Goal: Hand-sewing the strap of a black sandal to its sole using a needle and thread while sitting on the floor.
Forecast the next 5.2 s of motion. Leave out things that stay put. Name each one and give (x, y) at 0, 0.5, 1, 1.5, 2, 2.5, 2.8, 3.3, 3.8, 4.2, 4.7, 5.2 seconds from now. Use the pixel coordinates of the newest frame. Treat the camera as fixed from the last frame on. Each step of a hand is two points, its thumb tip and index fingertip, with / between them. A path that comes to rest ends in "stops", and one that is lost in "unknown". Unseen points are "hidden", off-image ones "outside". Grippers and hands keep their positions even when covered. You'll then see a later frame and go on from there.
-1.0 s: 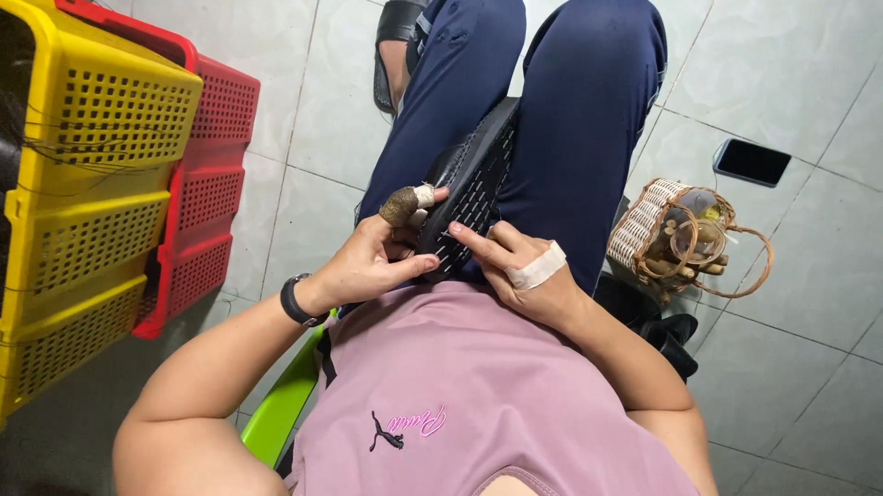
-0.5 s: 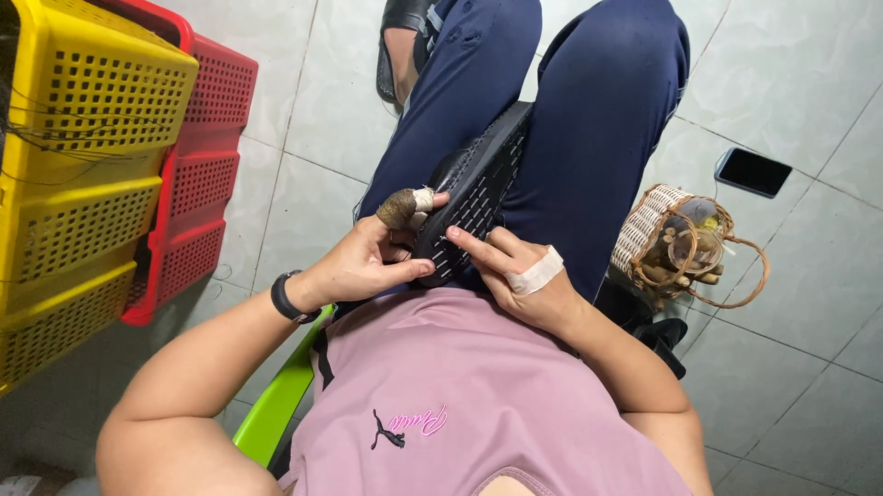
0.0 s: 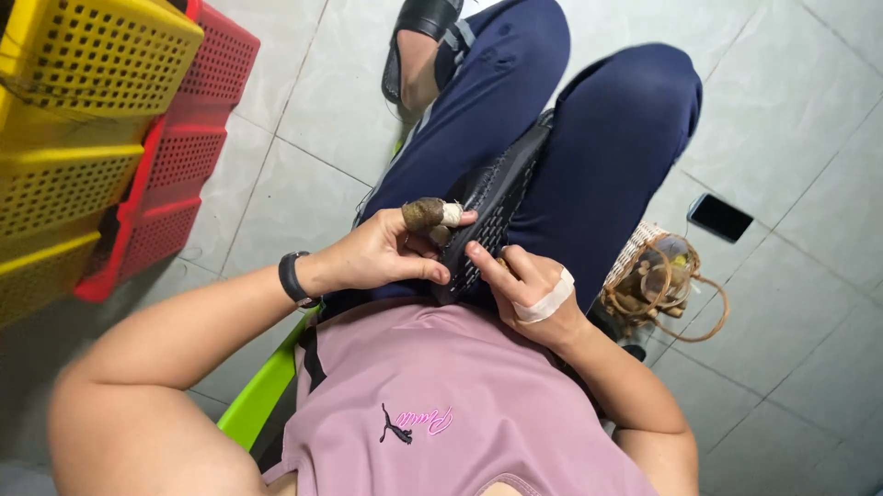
black sandal: (494, 204) (487, 198) (489, 212) (491, 205) (494, 209) (495, 205) (504, 196) (501, 201) (507, 190) (504, 193) (510, 209) (530, 216)
wooden-handled sewing awl: hidden hidden (490, 274) (485, 273) hidden hidden hidden hidden (535, 272) (537, 279) (539, 286) (573, 301)
left hand: (450, 280)/(469, 215) (467, 291)/(479, 224) (419, 282)/(412, 269) (445, 277)/(452, 262) (456, 281)/(461, 250) (476, 294)/(477, 257) (503, 289)/(503, 241) (489, 285)/(498, 237) (485, 282)/(504, 237) (477, 280)/(498, 218) (499, 308)/(513, 221) (507, 320)/(532, 232)
right hand: (489, 271)/(467, 248) (476, 272)/(465, 247) (477, 277)/(488, 256) (478, 279)/(482, 258) (502, 289)/(488, 260) (507, 291)/(493, 260) (515, 296)/(499, 263) (544, 314)/(524, 273) (544, 260)/(515, 272) (830, 371)/(794, 373) (533, 281)/(519, 268) (529, 304)/(544, 260)

